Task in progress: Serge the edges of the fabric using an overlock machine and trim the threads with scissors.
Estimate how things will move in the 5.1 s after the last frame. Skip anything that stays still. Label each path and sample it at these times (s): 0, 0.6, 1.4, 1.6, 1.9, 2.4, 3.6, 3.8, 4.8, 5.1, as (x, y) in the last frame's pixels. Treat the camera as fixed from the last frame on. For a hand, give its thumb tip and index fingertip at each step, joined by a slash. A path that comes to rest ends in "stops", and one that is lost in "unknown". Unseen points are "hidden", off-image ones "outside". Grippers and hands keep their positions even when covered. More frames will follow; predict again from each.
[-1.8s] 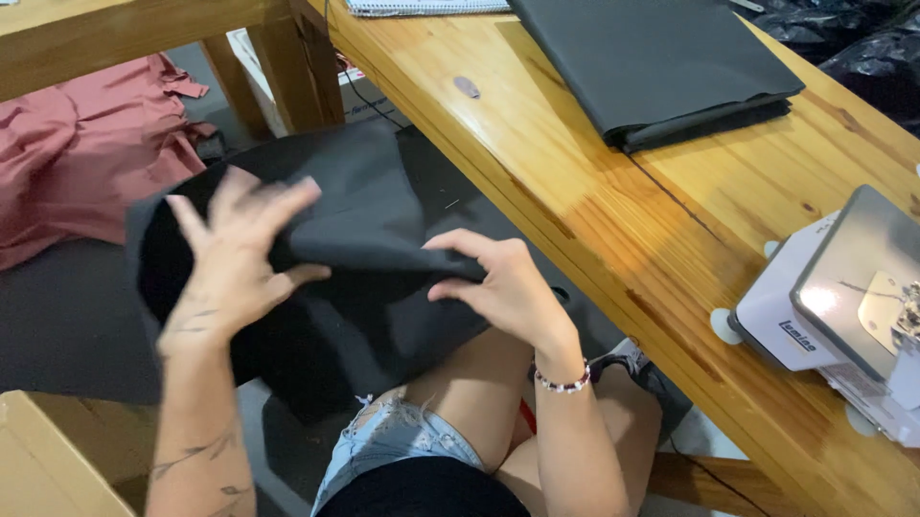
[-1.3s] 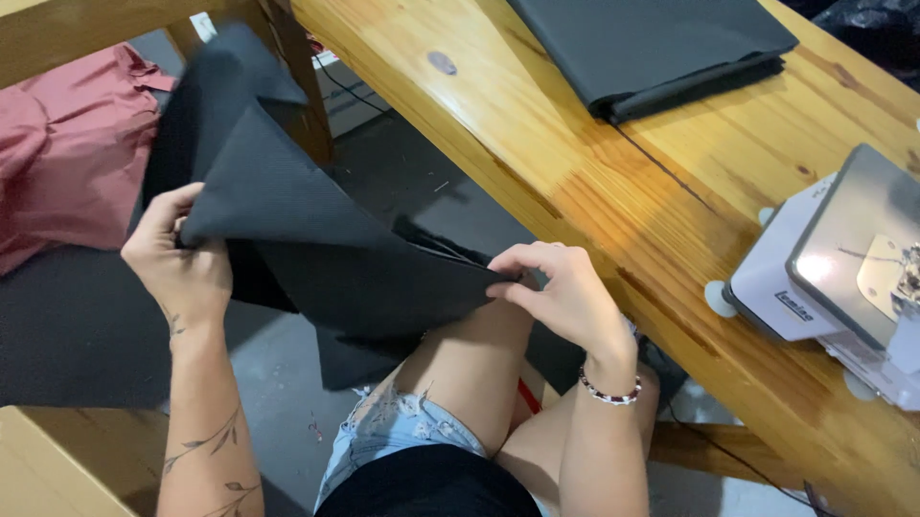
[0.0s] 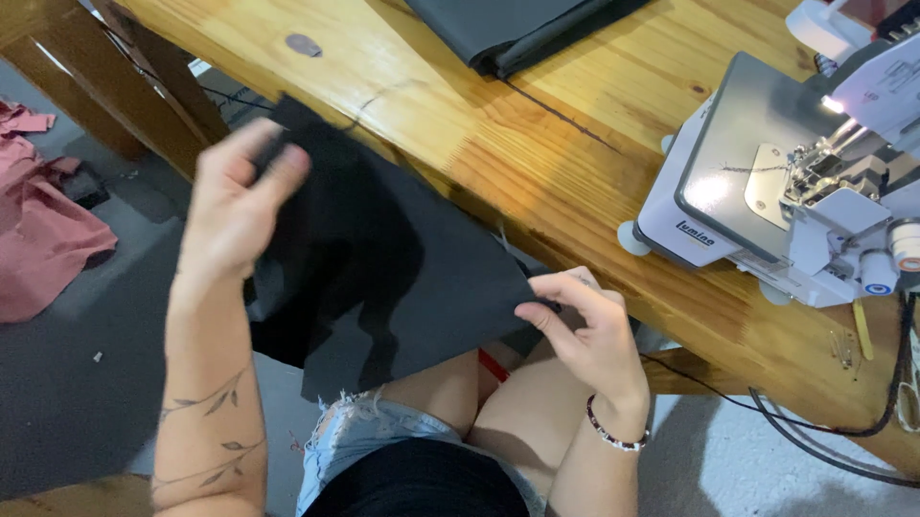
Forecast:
black fabric piece: (374, 266) (337, 251) (348, 266) (390, 253) (470, 262) (505, 301) (486, 291) (460, 284) (505, 309) (475, 294)
thin black thread scrap: hidden hidden hidden (505, 274) (585, 276) (758, 427) hidden hidden hidden hidden
left hand: (310, 155)/(318, 146) (189, 70)/(189, 100) (251, 115)/(264, 123) (315, 151)/(328, 156) (540, 362)/(524, 291) (544, 312)/(521, 289) (514, 302)/(472, 284) (495, 288)/(445, 273) (527, 309)/(493, 287) (491, 289)/(438, 279)
right hand: (517, 307)/(518, 296) (495, 322)/(506, 306) (448, 330)/(454, 320) (499, 312)/(509, 302) (565, 302)/(566, 298) (753, 441)/(746, 433) (554, 320)/(599, 280) (551, 293)/(565, 289) (733, 412)/(748, 410) (517, 321)/(533, 283)

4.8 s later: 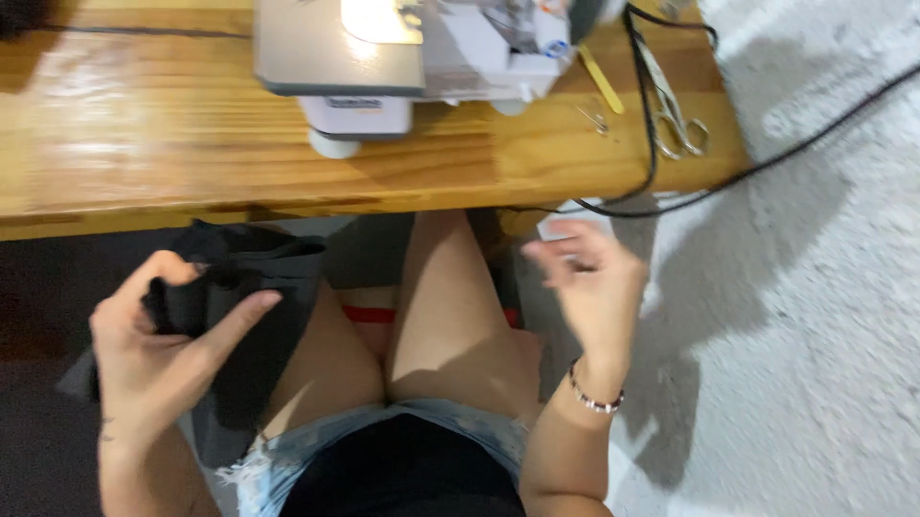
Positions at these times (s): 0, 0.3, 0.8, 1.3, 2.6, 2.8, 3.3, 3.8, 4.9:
black fabric piece: (237, 316) (134, 353) outside outside (42, 24) (76, 18) outside outside outside
left hand: (268, 295)/(196, 307) (169, 324)/(64, 373) outside outside unknown
right hand: (533, 246)/(544, 235) (219, 341)/(195, 291) outside (144, 227)/(151, 218) outside outside outside outside (607, 95)/(608, 87)

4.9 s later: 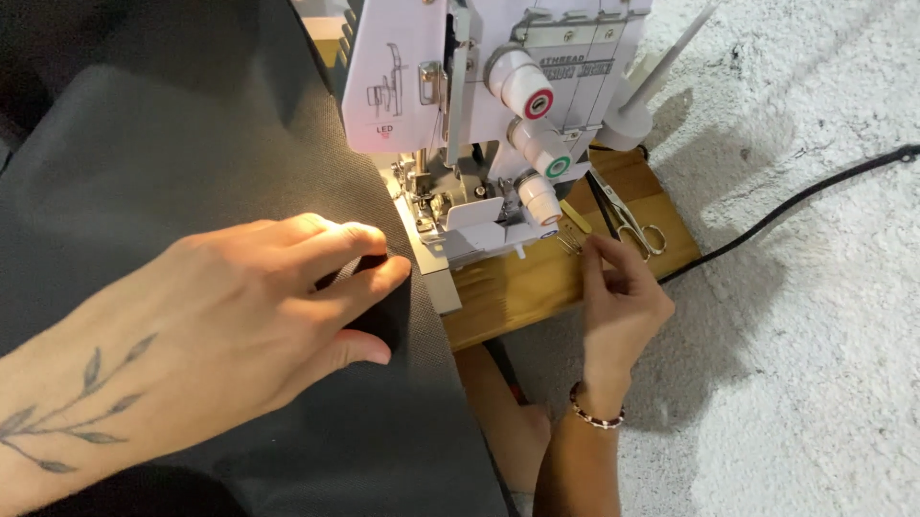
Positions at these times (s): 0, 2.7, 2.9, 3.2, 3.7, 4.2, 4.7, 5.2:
black fabric piece: (244, 215) (169, 174) (187, 157) (186, 152) (214, 170) (211, 172) (207, 166) (187, 178)
left hand: (385, 362)/(385, 274) (361, 316)/(396, 229) (360, 330)/(393, 243) (339, 357)/(409, 239) (325, 383)/(421, 247) (321, 374)/(435, 252) (321, 379)/(437, 249) (321, 380)/(433, 262)
right hand: (590, 247)/(589, 240) (591, 170)/(579, 129) (581, 152)/(563, 120) (548, 171)/(549, 124) (571, 183)/(562, 136) (584, 150)/(567, 111) (588, 135)/(582, 138) outside/(386, 24)

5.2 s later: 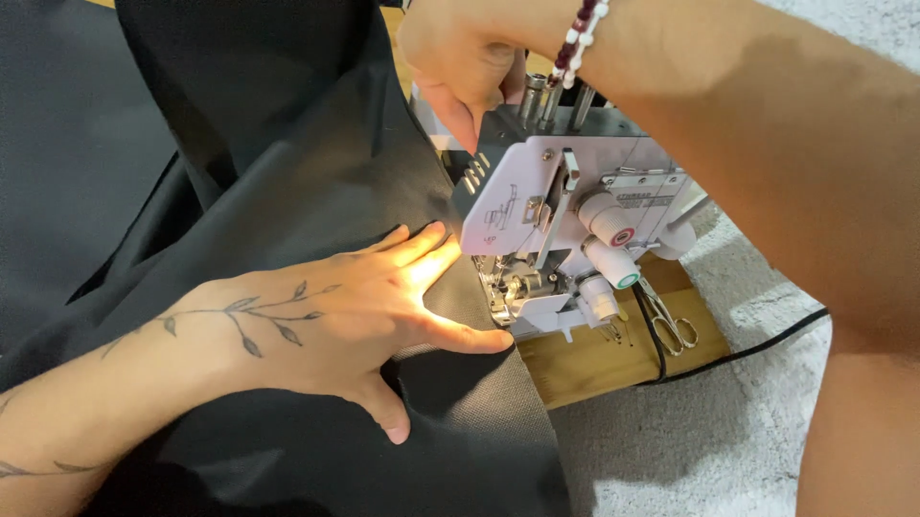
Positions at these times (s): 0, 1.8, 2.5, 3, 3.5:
black fabric piece: (323, 258) (289, 410) (257, 488) outside outside
left hand: (402, 442)/(512, 347) outside outside outside outside
right hand: (493, 111)/(480, 144) outside/(446, 509) (474, 509)/(467, 453) (548, 488)/(534, 468) outside

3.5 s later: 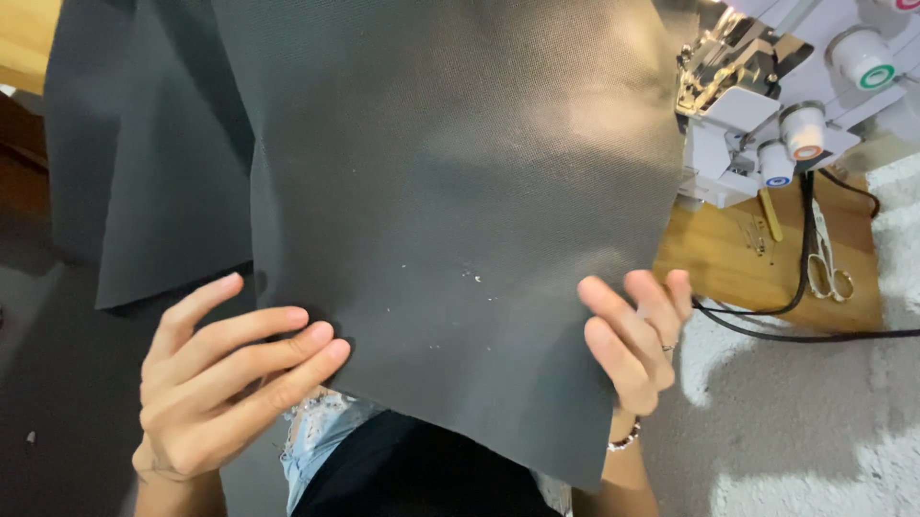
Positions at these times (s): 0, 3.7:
black fabric piece: (402, 215) (463, 144)
left hand: (336, 340)/(342, 351) (342, 309)/(384, 278)
right hand: (597, 391)/(590, 332) (630, 281)/(601, 257)

